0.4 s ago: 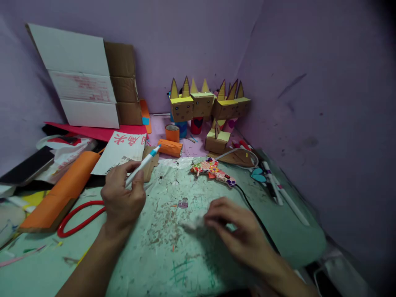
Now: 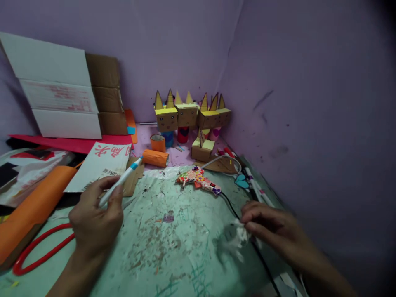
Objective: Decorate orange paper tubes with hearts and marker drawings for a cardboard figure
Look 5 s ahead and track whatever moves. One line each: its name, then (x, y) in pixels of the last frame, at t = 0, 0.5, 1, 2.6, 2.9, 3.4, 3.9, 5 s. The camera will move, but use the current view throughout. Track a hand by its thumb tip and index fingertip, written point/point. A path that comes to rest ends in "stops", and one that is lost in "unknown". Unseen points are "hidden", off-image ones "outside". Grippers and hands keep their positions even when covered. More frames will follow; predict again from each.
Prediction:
long orange paper tube: (32, 212) (32, 212) (32, 212) (54, 194) (147, 189) (103, 194) stops
white marker with blue band: (119, 183) (121, 181) (123, 179) hidden hidden hidden (168, 197) (167, 205)
colorful patterned glue gun: (198, 179) (195, 178) (242, 171) (213, 180) stops
white printed cardboard piece: (100, 167) (100, 167) (100, 167) (111, 167) (110, 170) stops
crumpled white scrap: (238, 240) (229, 230) stops
pink paper strip: hidden hidden hidden hidden (120, 184) (90, 175) stops
white marker cap: hidden hidden hidden hidden outside (9, 252) (53, 226) (145, 218)
right hand: (245, 220)/(245, 227) (210, 188)/(211, 184) (251, 188)/(251, 181) unknown

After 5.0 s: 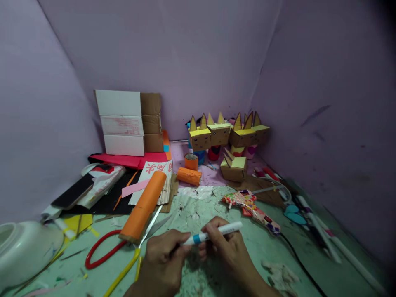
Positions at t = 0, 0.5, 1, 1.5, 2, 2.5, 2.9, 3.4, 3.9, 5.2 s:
long orange paper tube: (144, 206) (152, 202) (200, 215) (217, 222) (205, 242) (222, 265) (212, 241) (208, 262) (213, 249) (223, 234)
white marker with blue band: (213, 233) (201, 232) outside stops
left hand: (188, 243)/(197, 247) (146, 222)/(140, 204) (168, 249)/(177, 225) (195, 250)/(186, 235) (174, 253)/(163, 245) (173, 274)/(198, 276) (180, 232)/(182, 209) (191, 238)/(185, 232) (119, 251)/(128, 231) unknown
right hand: (205, 223)/(204, 237) (196, 242)/(201, 206) (220, 255)/(203, 211) (226, 232)/(225, 218) (253, 221)/(246, 192) outside/(213, 278) (193, 272)/(193, 240) (189, 275)/(189, 267) (198, 257)/(193, 247) (214, 236)/(207, 226)

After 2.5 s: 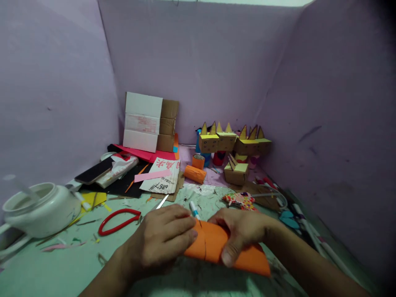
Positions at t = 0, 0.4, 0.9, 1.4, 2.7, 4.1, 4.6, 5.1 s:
long orange paper tube: (220, 246) (212, 228) (206, 243) (213, 234) (225, 221) (215, 230) (214, 232) (212, 240)
red and yellow scissors: (137, 221) (137, 221) (137, 221) (141, 225) hidden (168, 235) (168, 236) (165, 242)
left hand: (180, 237)/(201, 239) (188, 206)/(188, 194) (197, 212)/(191, 210) (129, 224)/(137, 210) unknown
right hand: (225, 268)/(212, 249) (196, 240)/(196, 221) (193, 238)/(191, 240) (202, 225)/(196, 226) (217, 209)/(209, 209) (205, 225)/(203, 228) (202, 229)/(205, 231) (200, 234)/(201, 238)

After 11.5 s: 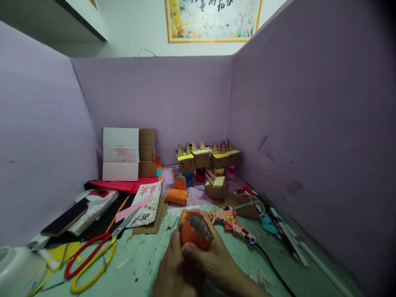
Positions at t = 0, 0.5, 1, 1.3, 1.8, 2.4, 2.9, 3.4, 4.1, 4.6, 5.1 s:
long orange paper tube: (195, 236) (188, 247) (188, 253) (192, 262) (182, 250) (197, 259) (194, 264) (198, 274) (197, 278) (196, 273) (197, 252)
red and yellow scissors: (110, 240) (110, 240) (110, 240) (110, 240) (110, 240) (111, 238) (85, 236) (146, 278) (151, 278) (156, 277) (107, 230)
left hand: (202, 260)/(191, 224) (204, 263)/(203, 252) (198, 268)/(194, 262) (202, 281)/(206, 267) (191, 266)/(194, 251) (115, 242)/(118, 226) (93, 239)/(90, 230) (128, 294)/(157, 249) (128, 286)/(155, 253) (132, 285)/(156, 271) (109, 232)/(108, 229)
right hand: (180, 254)/(185, 218) (180, 252)/(178, 240) (198, 216)/(196, 208) (206, 210)/(207, 219) (201, 212)/(194, 218) (189, 242)/(184, 235) (186, 257)/(180, 247) (183, 277)/(182, 262) (178, 286)/(189, 275) (181, 274)/(183, 263) (188, 250)/(185, 235)

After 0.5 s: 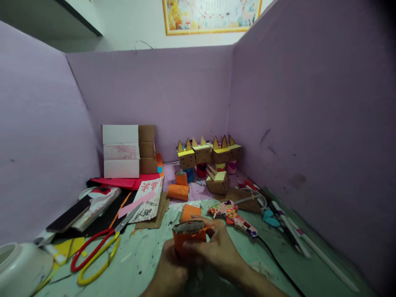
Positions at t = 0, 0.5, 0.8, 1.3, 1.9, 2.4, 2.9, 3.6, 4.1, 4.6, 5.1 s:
long orange paper tube: (189, 241) (189, 247) (194, 255) (184, 244) (199, 253) (195, 257) (200, 267) (199, 270) (198, 266) (198, 245) (194, 240)
red and yellow scissors: (112, 234) (112, 234) (112, 234) (112, 234) (114, 234) (88, 232) (149, 271) (155, 271) (159, 270) (110, 226) (102, 226)
left hand: (206, 256)/(205, 246) (200, 261)/(196, 255) (204, 274)/(208, 260) (193, 259)/(196, 245) (119, 237)/(121, 222) (97, 234)/(93, 226) (131, 287)/(159, 244) (132, 279)/(158, 247) (135, 278)/(159, 264) (112, 227)/(111, 225) (108, 223)/(111, 217)
right hand: (181, 246)/(180, 235) (199, 210)/(197, 203) (207, 205)/(208, 214) (202, 207)/(196, 213) (190, 236)/(185, 229) (187, 250)/(182, 242) (185, 270)/(184, 256) (180, 279)/(191, 267) (182, 267)/(185, 256) (190, 244)/(187, 229) (184, 257)/(183, 226)

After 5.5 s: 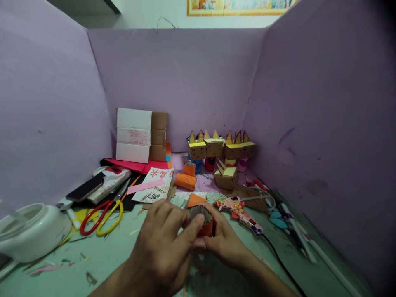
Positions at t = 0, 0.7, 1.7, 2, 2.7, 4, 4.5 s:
long orange paper tube: (200, 224) (203, 221) (133, 183) (142, 186) (148, 187) (164, 198) hidden
short orange tube piece: (196, 200) (196, 200) (196, 200) (196, 200) (196, 200) (182, 197) (50, 199)
white marker with blue band: hidden hidden (214, 247) (228, 237) (227, 243) (227, 243) hidden
left hand: (186, 233)/(204, 222) (202, 226)/(196, 214) (142, 187)/(138, 182) (149, 191)/(144, 185) (155, 192)/(149, 185) (168, 204)/(164, 197) unknown
right hand: (188, 245)/(191, 218) (205, 203)/(196, 201) (212, 255)/(219, 264) (233, 249)/(237, 254) (162, 292)/(170, 253) (192, 202)/(191, 192) (81, 205)/(86, 189)

